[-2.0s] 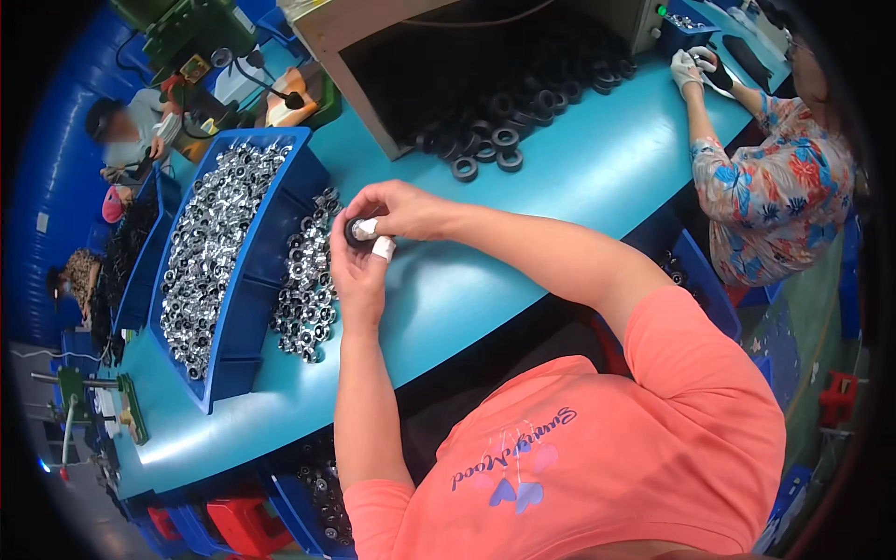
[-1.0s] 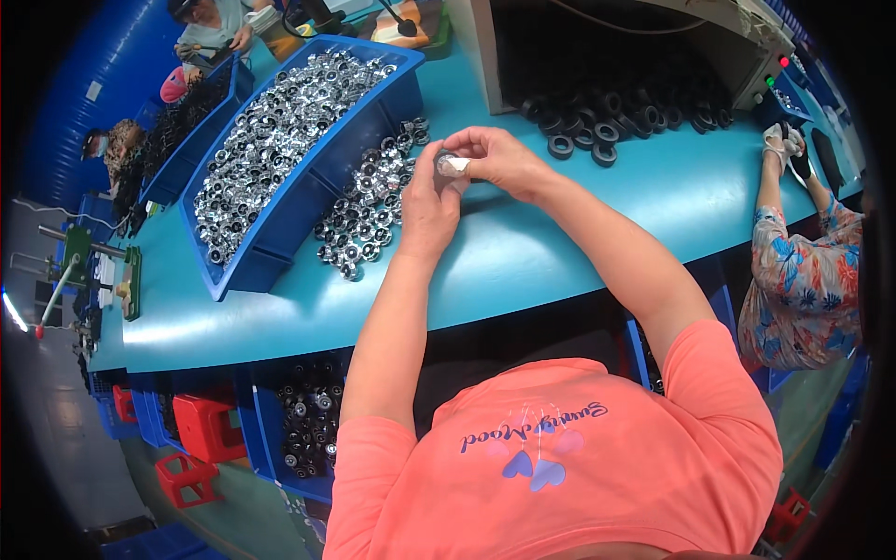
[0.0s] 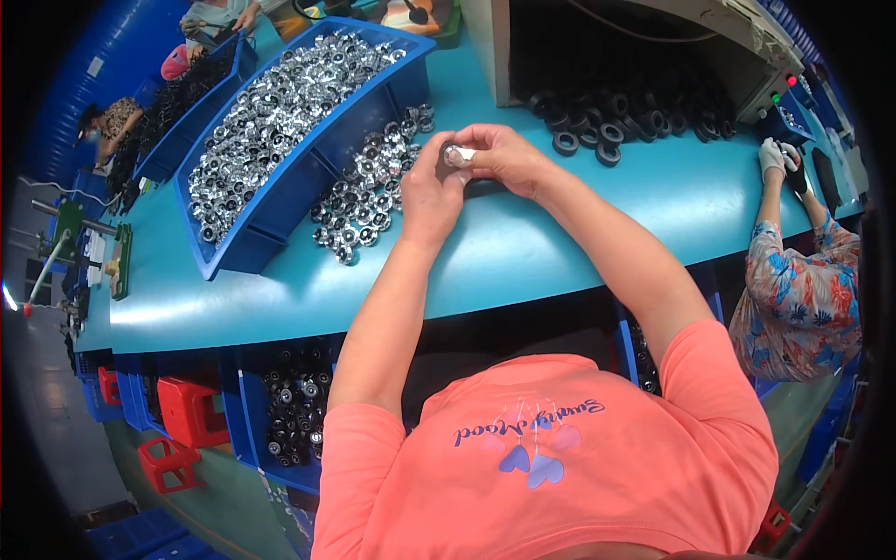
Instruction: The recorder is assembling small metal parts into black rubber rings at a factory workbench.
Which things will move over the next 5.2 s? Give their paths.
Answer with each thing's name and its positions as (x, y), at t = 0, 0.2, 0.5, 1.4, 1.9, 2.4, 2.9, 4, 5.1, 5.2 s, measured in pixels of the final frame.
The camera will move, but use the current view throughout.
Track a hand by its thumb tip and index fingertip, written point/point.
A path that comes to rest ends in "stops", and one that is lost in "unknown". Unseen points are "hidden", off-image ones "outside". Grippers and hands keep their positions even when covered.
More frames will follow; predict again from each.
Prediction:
left hand: (464, 171)/(454, 137) (464, 165)/(452, 132) (464, 165)/(449, 135) (462, 165)/(448, 131) (465, 167)/(450, 133) (453, 151)/(450, 130) (435, 155)/(438, 135) (460, 167)/(446, 136) stops

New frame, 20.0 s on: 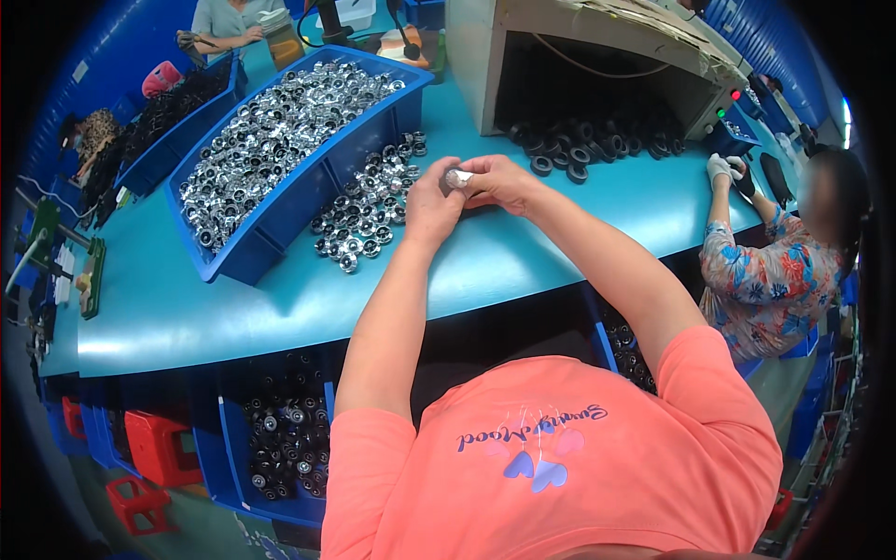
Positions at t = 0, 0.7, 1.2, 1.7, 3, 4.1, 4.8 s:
black rubber ring with chrome metal hub: (451, 181) (460, 181) (476, 174) (478, 185) (482, 164) (539, 121) (539, 124)
left hand: (459, 191)/(454, 163) (465, 197)/(459, 167) (469, 177)/(479, 163) (463, 166)/(489, 172) (486, 154)/(489, 154) (529, 115)/(537, 102) (522, 124)/(527, 106)
right hand: (453, 182)/(450, 179) (454, 183)/(456, 181) (480, 173)/(470, 177) (478, 185)/(467, 183) (496, 166)/(479, 165) (615, 117)/(612, 103) (547, 133)/(546, 119)

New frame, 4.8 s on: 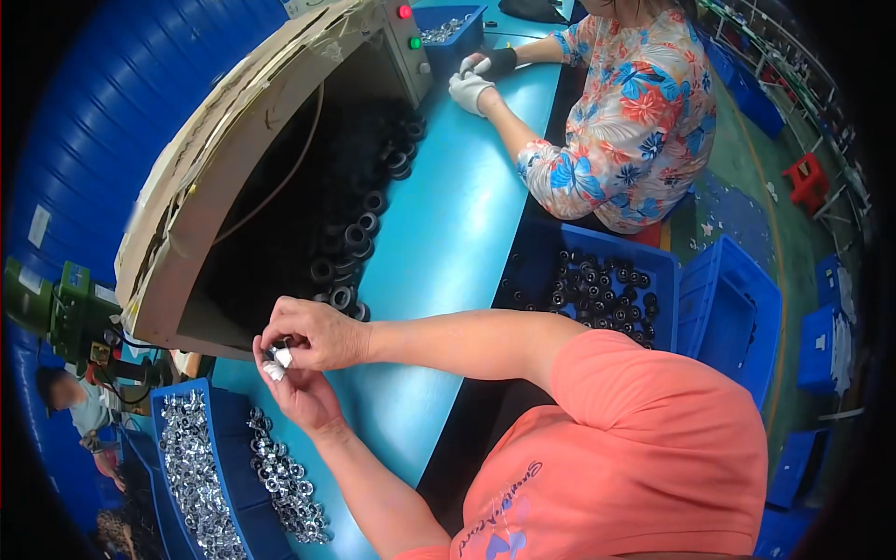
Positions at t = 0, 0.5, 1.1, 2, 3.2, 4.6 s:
left hand: (271, 366)/(260, 336) (273, 365)/(265, 344) (270, 365)/(268, 345) (268, 367)/(273, 341) (275, 361)/(268, 344) (283, 354)/(277, 343)

